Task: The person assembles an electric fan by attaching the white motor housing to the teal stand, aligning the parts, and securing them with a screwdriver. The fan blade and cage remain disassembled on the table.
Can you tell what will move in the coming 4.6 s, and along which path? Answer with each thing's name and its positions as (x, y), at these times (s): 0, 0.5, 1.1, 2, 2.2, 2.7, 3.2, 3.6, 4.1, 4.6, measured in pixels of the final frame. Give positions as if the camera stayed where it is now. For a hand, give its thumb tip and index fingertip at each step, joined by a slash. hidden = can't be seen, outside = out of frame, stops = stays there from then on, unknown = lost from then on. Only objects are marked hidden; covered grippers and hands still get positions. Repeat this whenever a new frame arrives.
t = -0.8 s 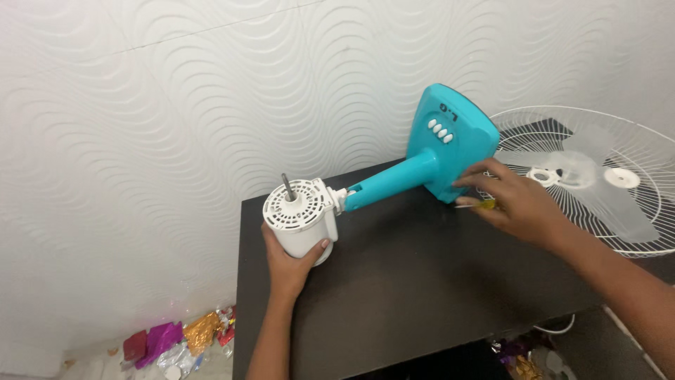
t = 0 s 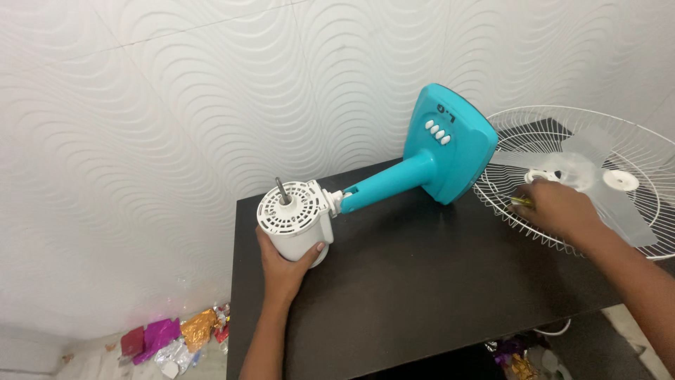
yellow-handled screwdriver: (521, 201) (573, 170) (412, 210) (370, 186) (368, 188) (373, 192) stops
white wing knob with bolt: (540, 175) (552, 160) (393, 204) (365, 173) (367, 174) (372, 178) (373, 176) (373, 178) (376, 179) (375, 183)
left hand: (322, 243)/(275, 213) (322, 243)/(278, 214) (317, 243)/(273, 214) (319, 242)/(274, 208) (317, 240)/(274, 207) (317, 240)/(271, 204) (317, 239)/(271, 203) (317, 239)/(270, 202) stops
right hand: (512, 209)/(519, 197) (553, 163)/(550, 158) (392, 210)/(389, 196) (361, 172)/(364, 165) (359, 174)/(363, 166) (362, 177)/(369, 171) stops

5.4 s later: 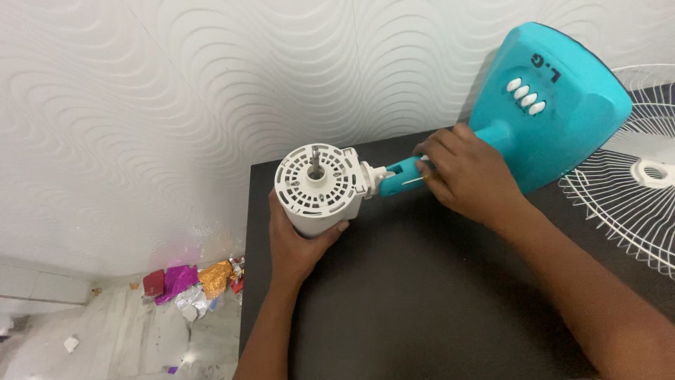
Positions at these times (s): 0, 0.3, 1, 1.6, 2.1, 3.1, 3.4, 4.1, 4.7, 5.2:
white fan motor housing: (320, 189) (324, 191) (323, 195) (351, 225) (350, 212) (347, 210) stops
teal fan stand: (513, 129) (515, 128) (526, 135) (528, 132) (521, 135) stops
yellow-handled screwdriver: (428, 176) (424, 180) (426, 172) (441, 174) (491, 245) outside outside (535, 249) (554, 239) (517, 235)
white wing knob with bolt: (425, 158) (430, 149) (432, 140) (456, 174) (475, 201) (546, 242) (546, 242) (550, 247) (555, 251) (506, 234)
white plastic ring nut: (653, 173) (653, 173) (653, 173) (653, 173) (653, 173) (653, 173) (672, 159) (515, 255) (463, 242) (463, 242)
left hand: (348, 222)/(295, 177) (351, 223)/(294, 177) (354, 224)/(297, 182) (363, 184)/(292, 117) (326, 157)/(331, 125) (327, 169)/(320, 163) (326, 168)/(320, 165) (323, 170)/(315, 167) (327, 168)/(318, 170) (328, 168)/(321, 175)
right hand: (419, 167)/(421, 154) (426, 194)/(412, 152) (423, 189)/(421, 149) (433, 191)/(424, 151) (476, 243)/(475, 225) outside outside (522, 267)/(511, 245) (533, 262)/(541, 227) (505, 249)/(504, 231)

